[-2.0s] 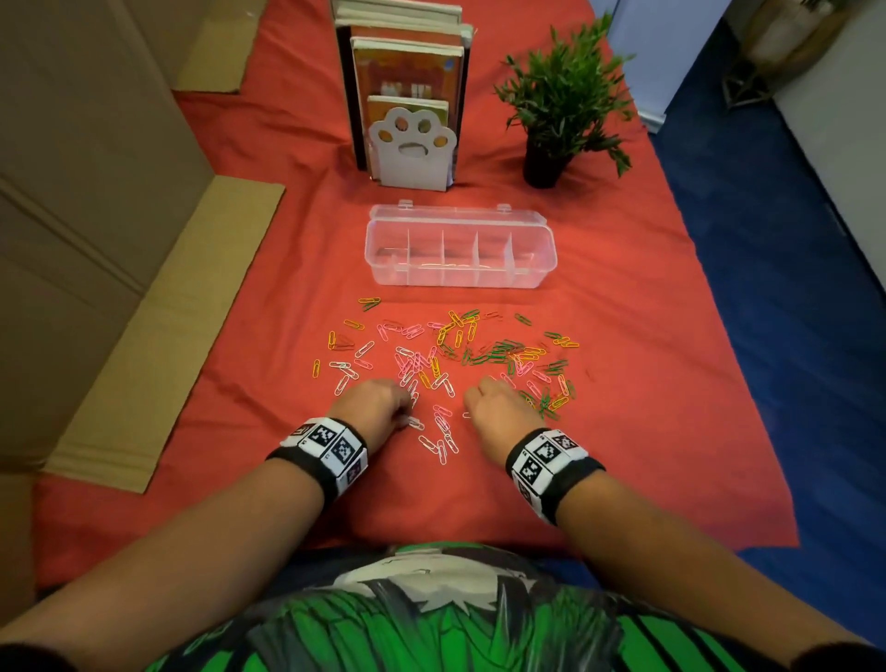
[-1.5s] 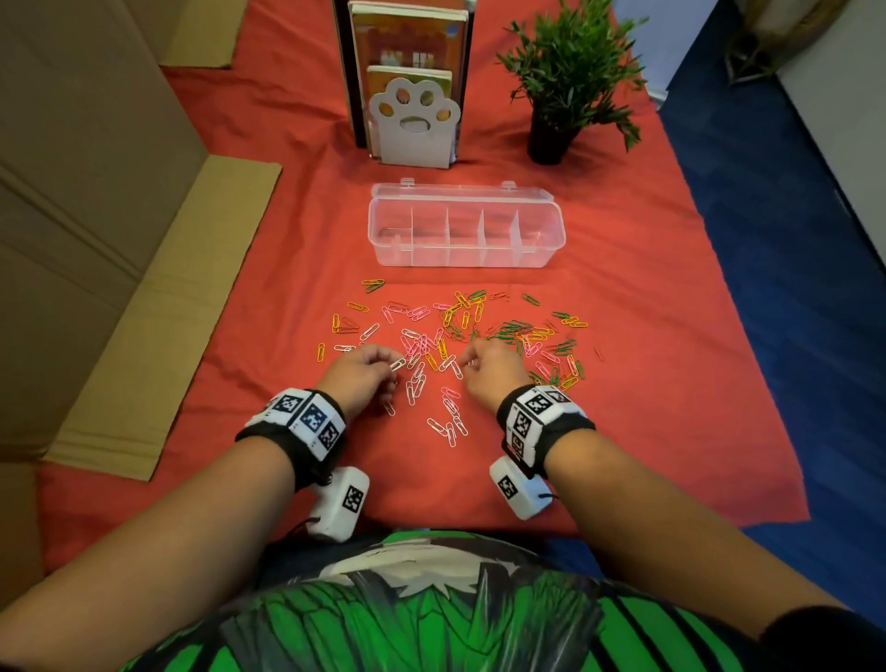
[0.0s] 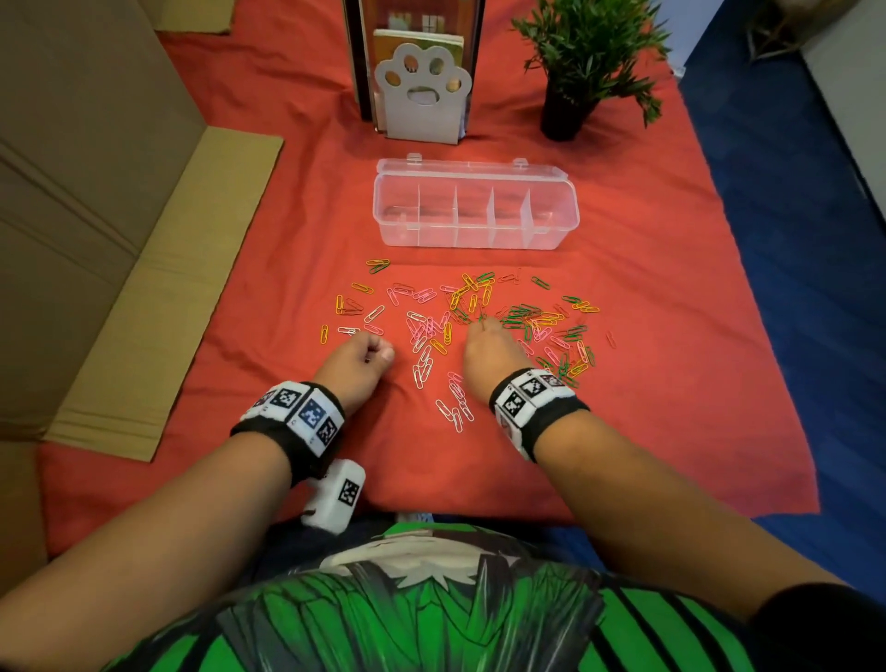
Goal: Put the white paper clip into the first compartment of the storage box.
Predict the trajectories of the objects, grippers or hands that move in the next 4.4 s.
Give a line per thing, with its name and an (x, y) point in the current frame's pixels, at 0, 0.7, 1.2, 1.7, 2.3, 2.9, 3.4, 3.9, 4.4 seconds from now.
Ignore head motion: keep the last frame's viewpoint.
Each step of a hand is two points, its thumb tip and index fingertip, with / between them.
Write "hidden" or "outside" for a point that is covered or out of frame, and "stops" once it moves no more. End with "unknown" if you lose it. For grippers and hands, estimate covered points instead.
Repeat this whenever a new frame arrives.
bunch of white paper clips: (374, 351) (385, 359) (394, 365) hidden hidden (399, 352) (403, 347) (407, 343) (401, 308)
small bunch of white paper clips: hidden hidden (498, 369) hidden hidden hidden (508, 347) hidden hidden
left hand: (391, 350)/(393, 355) (431, 375)/(407, 369) (410, 352)/(405, 351) (399, 353)/(411, 356) (419, 371)/(405, 366) (393, 340)/(404, 339) (430, 359)/(417, 354) (405, 335)/(415, 341) (409, 290)/(427, 290)
right hand: (478, 348)/(472, 330) (465, 414)/(470, 388) (488, 364)/(481, 355) (491, 356)/(477, 358) (477, 387)/(453, 383) (452, 402)/(460, 384) (500, 353)/(497, 346) (492, 376)/(485, 364) (490, 360)/(481, 356)

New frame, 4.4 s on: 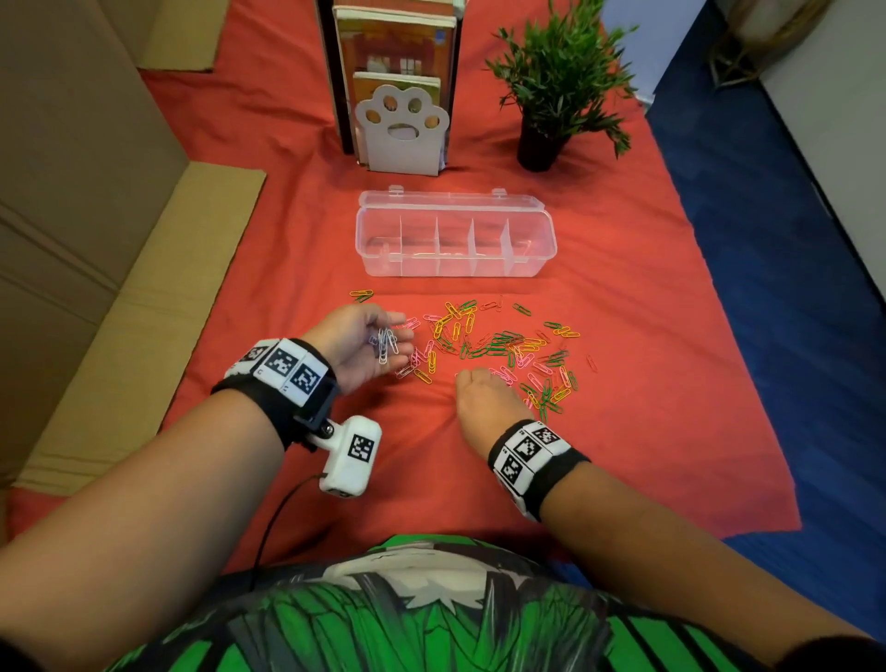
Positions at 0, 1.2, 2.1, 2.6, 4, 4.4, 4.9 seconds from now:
bunch of white paper clips: (383, 342) (377, 260) stops
left hand: (391, 323)/(409, 323) (326, 374)/(337, 367) (328, 368)/(334, 365) (375, 283)/(379, 281) (333, 283)/(335, 278) (313, 359)/(332, 354) (340, 367)/(336, 366)
right hand: (474, 389)/(465, 384) (402, 222)/(376, 214) (416, 239)/(419, 255) (397, 256)/(404, 263) (388, 222)/(379, 233) (460, 358)/(457, 366) (480, 399)/(464, 384)

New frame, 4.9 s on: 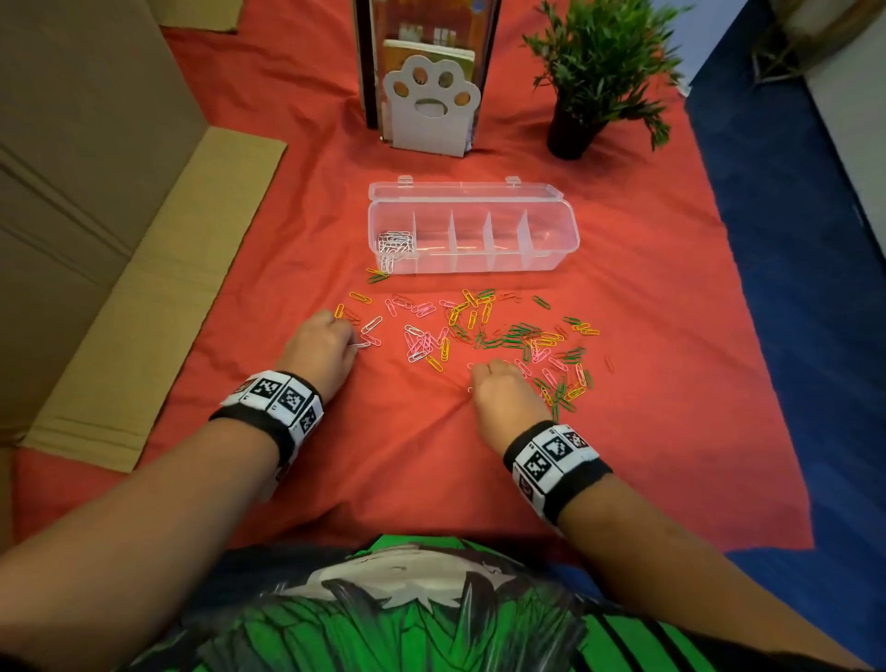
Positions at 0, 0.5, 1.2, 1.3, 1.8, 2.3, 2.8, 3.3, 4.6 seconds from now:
few white paper clips: hidden (379, 333) (362, 323) (372, 324) (375, 329) (373, 321) (395, 336) (416, 352) hidden
left hand: (351, 349)/(347, 348) (381, 344)/(383, 341) (383, 318)/(376, 325) (380, 326)/(370, 319) (377, 332)/(369, 327) (373, 326)/(384, 322) (421, 359)/(418, 357) (421, 354)/(427, 352) (533, 391)/(534, 395)
right hand: (493, 392)/(476, 376) (495, 397)/(479, 383) (471, 394)/(463, 387) (465, 370)/(454, 371) (415, 326)/(419, 312) (455, 313)/(440, 310) (539, 368)/(540, 380) (530, 378)/(525, 362) (604, 398)/(586, 382)

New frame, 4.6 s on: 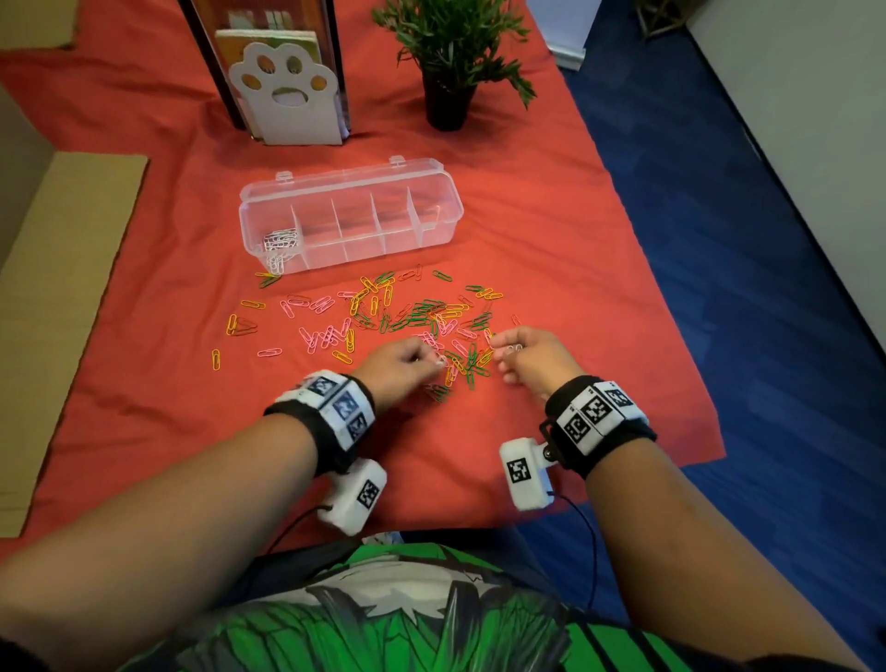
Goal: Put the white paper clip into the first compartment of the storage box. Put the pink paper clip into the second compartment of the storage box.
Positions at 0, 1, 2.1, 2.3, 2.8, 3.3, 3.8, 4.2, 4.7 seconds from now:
bunch of pink paper clips: hidden hidden hidden hidden hidden (337, 277) (341, 301) (345, 321) hidden
left hand: (438, 364)/(437, 367) (228, 239)/(237, 221) (277, 320)/(294, 309) (272, 313)/(288, 307) (259, 320)/(263, 314) (268, 335)/(277, 332) (315, 321)/(303, 321) (314, 340)/(306, 324) (288, 316)/(300, 315)
right hand: (511, 357)/(490, 344) (304, 192)/(273, 190) (358, 289)/(346, 280) (352, 281)/(348, 281) (322, 305)/(321, 294) (343, 283)/(331, 279) (341, 337)/(337, 346) (348, 312)/(344, 313) (321, 333)/(349, 304)

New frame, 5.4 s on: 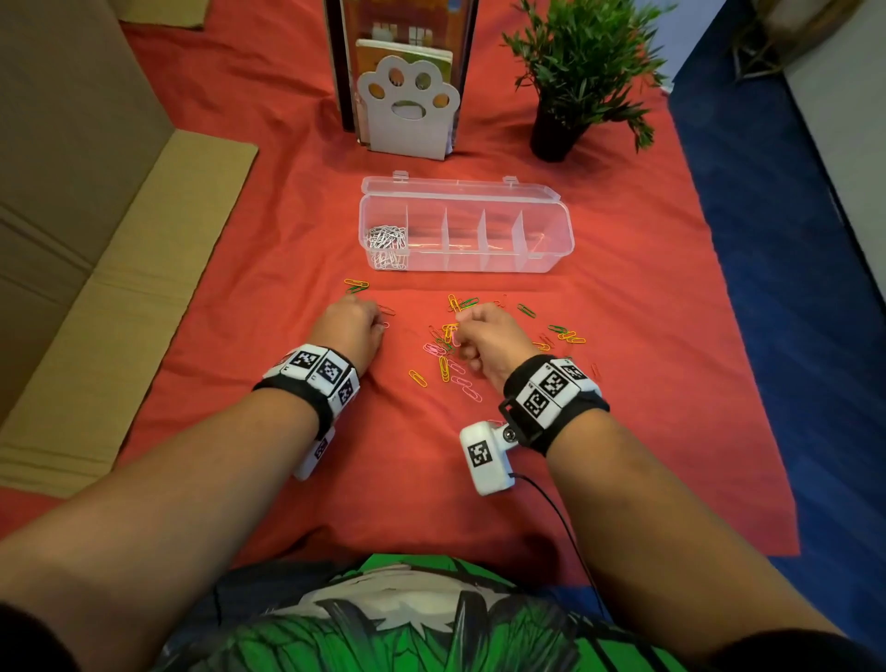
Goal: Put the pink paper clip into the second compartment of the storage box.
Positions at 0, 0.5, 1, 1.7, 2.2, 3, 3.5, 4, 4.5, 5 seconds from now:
bunch of pink paper clips: (378, 332) (380, 339) (402, 350) (426, 351) (401, 341) hidden hidden (423, 352) (420, 310) (417, 259)
bunch of pink paper clips: hidden hidden hidden hidden hidden hidden (537, 363) (532, 354) (528, 344) (523, 335)
left hand: (380, 327)/(376, 327) (383, 346)/(378, 342) (401, 338)/(413, 340) (432, 355)/(421, 356) (406, 351)/(398, 353) (407, 340)/(410, 338) (437, 351)/(430, 353) (432, 358)/(421, 356) (426, 353)/(414, 361) (419, 240)/(433, 237)
right hand: (460, 338)/(459, 325) (471, 365)/(469, 369) (483, 365)/(475, 368) (492, 383)/(486, 379) (493, 363)/(488, 345) (474, 390)/(468, 381) (541, 364)/(535, 364) (501, 408)/(510, 403) (495, 394)/(496, 397) (521, 322)/(503, 312)

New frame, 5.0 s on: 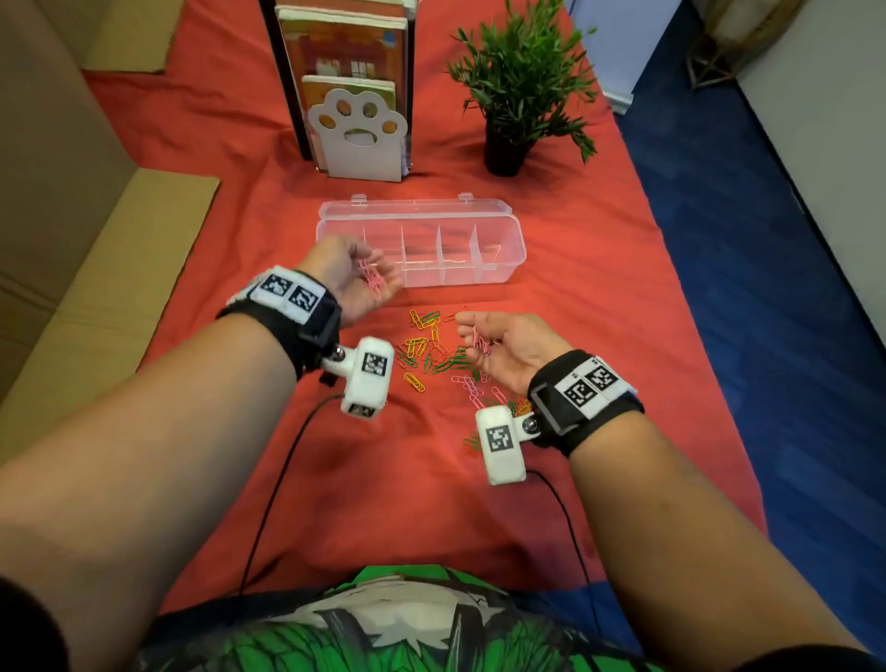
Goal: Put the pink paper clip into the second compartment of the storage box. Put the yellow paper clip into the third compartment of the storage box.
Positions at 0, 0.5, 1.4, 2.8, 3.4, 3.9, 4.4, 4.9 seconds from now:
bunch of pink paper clips: (480, 344) (472, 298) (383, 263) stops
bunch of yellow paper clips: hidden hidden (410, 347) (410, 347) (411, 346) (430, 337) (432, 332) hidden
left hand: (369, 259)/(382, 255) (355, 224)/(369, 220) (377, 378)/(383, 363) (279, 374)/(270, 379) (299, 377)/(272, 372) (280, 383)/(255, 385) (275, 356)/(277, 380) (292, 323)/(298, 330)
right hand: (475, 331)/(456, 322) (476, 295)/(457, 286) (441, 315)/(431, 321) (430, 367)/(409, 366) (424, 342)/(416, 337) (428, 340)/(428, 344) (428, 319)/(424, 324) (412, 313)/(416, 306)

